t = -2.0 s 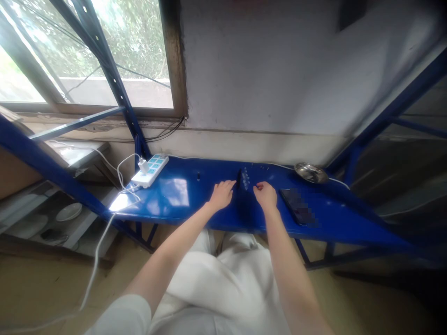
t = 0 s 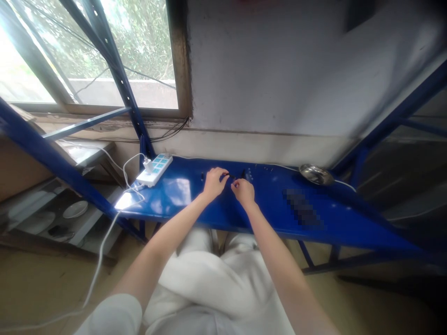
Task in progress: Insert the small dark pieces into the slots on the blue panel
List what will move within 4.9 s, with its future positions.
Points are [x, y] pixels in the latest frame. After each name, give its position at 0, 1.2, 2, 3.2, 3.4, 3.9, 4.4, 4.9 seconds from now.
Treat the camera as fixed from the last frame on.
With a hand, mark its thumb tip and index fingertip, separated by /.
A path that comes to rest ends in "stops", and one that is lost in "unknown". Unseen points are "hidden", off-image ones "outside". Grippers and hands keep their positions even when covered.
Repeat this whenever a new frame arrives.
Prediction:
small dark cylindrical piece: [227, 176] [220, 171] [206, 174] stops
left hand: [227, 176]/[228, 174] [219, 168]/[219, 169] [205, 173]/[207, 174] [206, 173]/[207, 174] [206, 173]/[207, 174] [207, 173]/[208, 173] [233, 184]/[238, 180] [240, 185]/[243, 180]
right hand: [234, 184]/[233, 187] [233, 184]/[232, 181] [233, 190]/[230, 189] [234, 190]/[231, 189] [234, 190]/[231, 189] [235, 190]/[232, 189] [239, 188]/[237, 186] [255, 187]/[255, 185]

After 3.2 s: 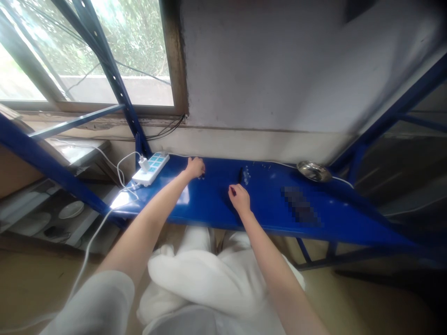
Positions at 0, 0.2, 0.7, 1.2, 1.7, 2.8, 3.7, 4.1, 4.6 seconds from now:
small dark cylindrical piece: hidden hidden hidden hidden [240, 177] [226, 174] [228, 177] [211, 172] [208, 174]
left hand: [203, 171]/[203, 173] [203, 172]/[204, 172] [204, 172]/[205, 171] [230, 182]/[235, 178] [237, 183]/[240, 178] [228, 174]/[228, 172] [226, 176]/[227, 176] [211, 170]/[211, 170] [207, 172]/[208, 173]
right hand: [231, 189]/[228, 187] [231, 189]/[228, 187] [232, 188]/[229, 187] [236, 186]/[234, 184] [252, 185]/[253, 183] [234, 181]/[233, 183] [231, 180]/[230, 180] [233, 186]/[231, 184] [235, 187]/[231, 184]

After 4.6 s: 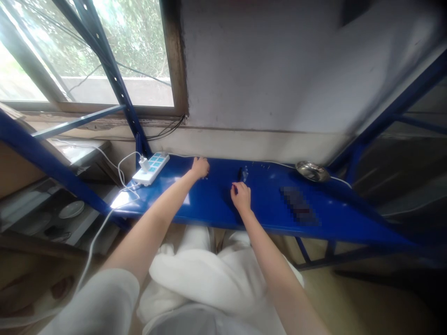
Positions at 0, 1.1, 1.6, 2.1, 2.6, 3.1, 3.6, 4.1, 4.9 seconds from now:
small dark cylindrical piece: hidden hidden hidden hidden [237, 177] [224, 180] [221, 179] [221, 177] [227, 176]
left hand: [207, 172]/[208, 173] [207, 172]/[208, 172] [219, 168]/[221, 163] [238, 183]/[242, 173] [236, 180]/[238, 179] [225, 182]/[224, 182] [223, 181]/[222, 180] [222, 179]/[221, 177] [223, 185]/[227, 175]
right hand: [234, 187]/[231, 184] [235, 187]/[232, 185] [236, 187]/[233, 185] [242, 185]/[239, 184] [247, 184]/[244, 183] [246, 184]/[248, 183] [244, 180]/[246, 181] [231, 180]/[232, 183] [230, 179]/[230, 182]

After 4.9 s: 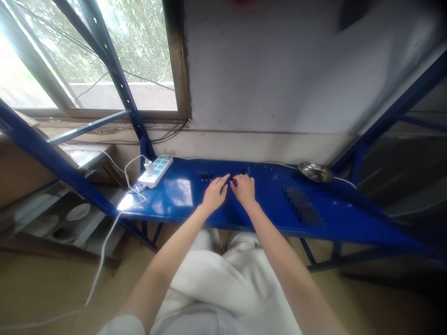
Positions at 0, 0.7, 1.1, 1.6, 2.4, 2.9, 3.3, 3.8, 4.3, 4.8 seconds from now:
small dark cylindrical piece: [230, 178] [229, 180] [221, 176] [216, 176] stops
small dark cylindrical piece: hidden hidden hidden hidden hidden hidden hidden [243, 173] [228, 181] [226, 181]
left hand: [227, 186]/[231, 176] [213, 185]/[216, 182] [210, 189]/[212, 186] [209, 188]/[211, 188] [226, 191]/[229, 190] [244, 182]/[245, 172] [242, 180]/[245, 170] [241, 179]/[243, 180] [229, 184]/[228, 185] [227, 184]/[226, 185]
right hand: [233, 180]/[234, 183] [227, 182]/[229, 184] [219, 180]/[221, 181] [216, 180]/[216, 181] [248, 183]/[246, 180] [254, 187]/[252, 184] [252, 188]/[250, 185] [251, 188]/[249, 185] [246, 180]/[249, 180] [247, 177]/[248, 178]

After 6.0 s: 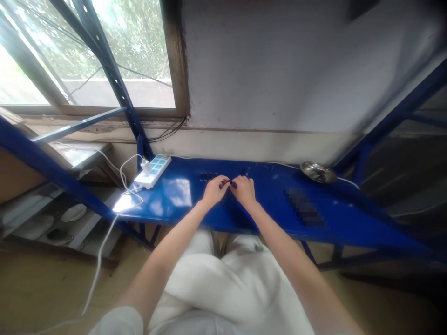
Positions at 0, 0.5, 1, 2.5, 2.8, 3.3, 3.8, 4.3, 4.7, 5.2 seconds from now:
small dark cylindrical piece: [229, 181] [229, 183] [221, 179] stops
small dark cylindrical piece: hidden [244, 173] [244, 173] [241, 173] [236, 174] [231, 186] [229, 185] [223, 176] [225, 177] [229, 178]
left hand: [228, 184]/[230, 181] [218, 187]/[219, 187] [217, 190]/[219, 194] [216, 189]/[218, 193] [217, 190]/[219, 194] [224, 186]/[226, 176] [227, 185]/[231, 182] [222, 176]/[222, 176] [223, 176]/[222, 176] [228, 178]/[226, 176]
right hand: [233, 184]/[232, 186] [228, 186]/[230, 188] [221, 181]/[222, 182] [239, 175]/[242, 174] [235, 175]/[235, 175] [230, 186]/[232, 189] [230, 188]/[230, 192] [232, 183]/[230, 186] [232, 183]/[230, 185] [236, 182]/[233, 181]

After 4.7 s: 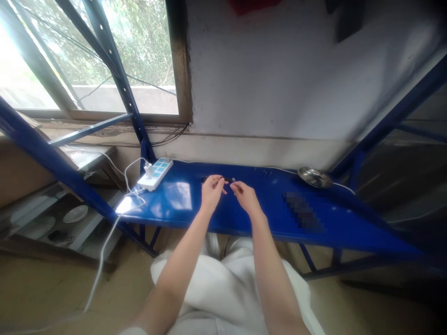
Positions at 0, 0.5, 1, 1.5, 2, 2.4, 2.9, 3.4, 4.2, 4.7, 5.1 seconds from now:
small dark cylindrical piece: [226, 180] [230, 181] [235, 181] [238, 182] [240, 185] [239, 183] [231, 181] stops
left hand: [224, 179]/[222, 179] [228, 181]/[227, 180] [236, 184]/[234, 184] [236, 186]/[236, 186] [239, 188]/[240, 189] [237, 187]/[238, 185] [219, 189]/[219, 191] [217, 191]/[218, 196] stops
right hand: [232, 186]/[230, 187] [236, 185]/[233, 185] [239, 186]/[238, 179] [245, 184]/[242, 171] [247, 186]/[245, 172] [243, 186]/[242, 176] [229, 184]/[230, 184] [227, 185]/[227, 185] [238, 190]/[235, 188] [230, 190]/[231, 186] [227, 186]/[229, 185]

